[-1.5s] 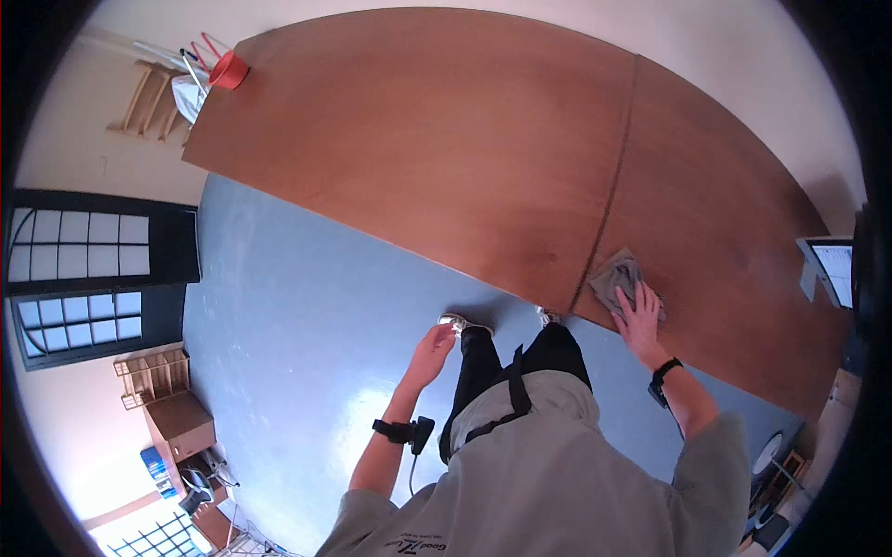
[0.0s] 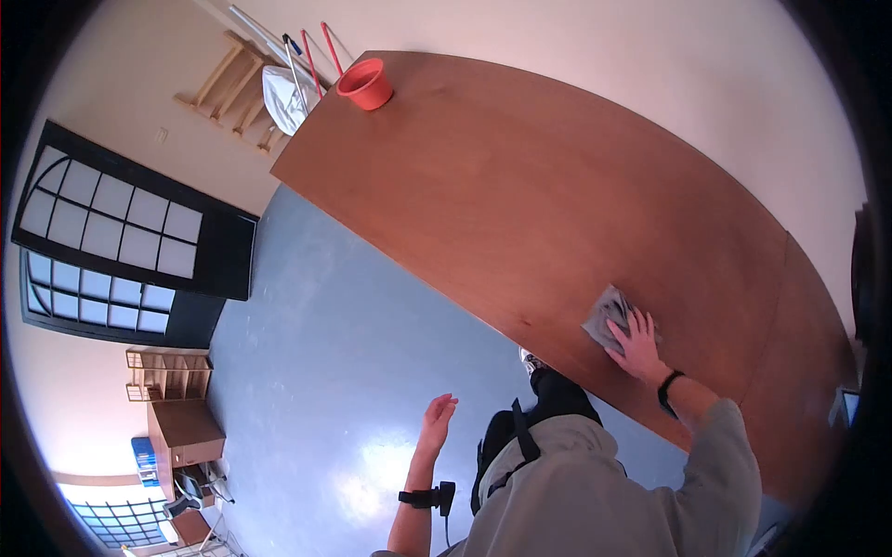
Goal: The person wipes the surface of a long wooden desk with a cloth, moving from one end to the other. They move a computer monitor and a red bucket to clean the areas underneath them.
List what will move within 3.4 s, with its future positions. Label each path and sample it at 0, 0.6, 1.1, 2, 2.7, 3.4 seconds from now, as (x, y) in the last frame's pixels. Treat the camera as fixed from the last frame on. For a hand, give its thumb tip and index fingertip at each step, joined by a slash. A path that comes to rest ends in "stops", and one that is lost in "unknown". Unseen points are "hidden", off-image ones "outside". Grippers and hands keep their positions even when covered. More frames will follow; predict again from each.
gray cleaning cloth: (616, 320) (481, 243) (513, 274) (419, 124) (314, 178) (335, 174)
left hand: (454, 405)/(452, 396) (374, 367)/(377, 359) (321, 341)/(326, 336) (260, 278)/(266, 280) (297, 204)/(299, 193) (331, 193)/(341, 167)
right hand: (611, 351)/(611, 322) (483, 275)/(480, 238) (495, 287)/(534, 266) (407, 131)/(423, 118) (315, 193)/(309, 175) (358, 260)/(367, 252)

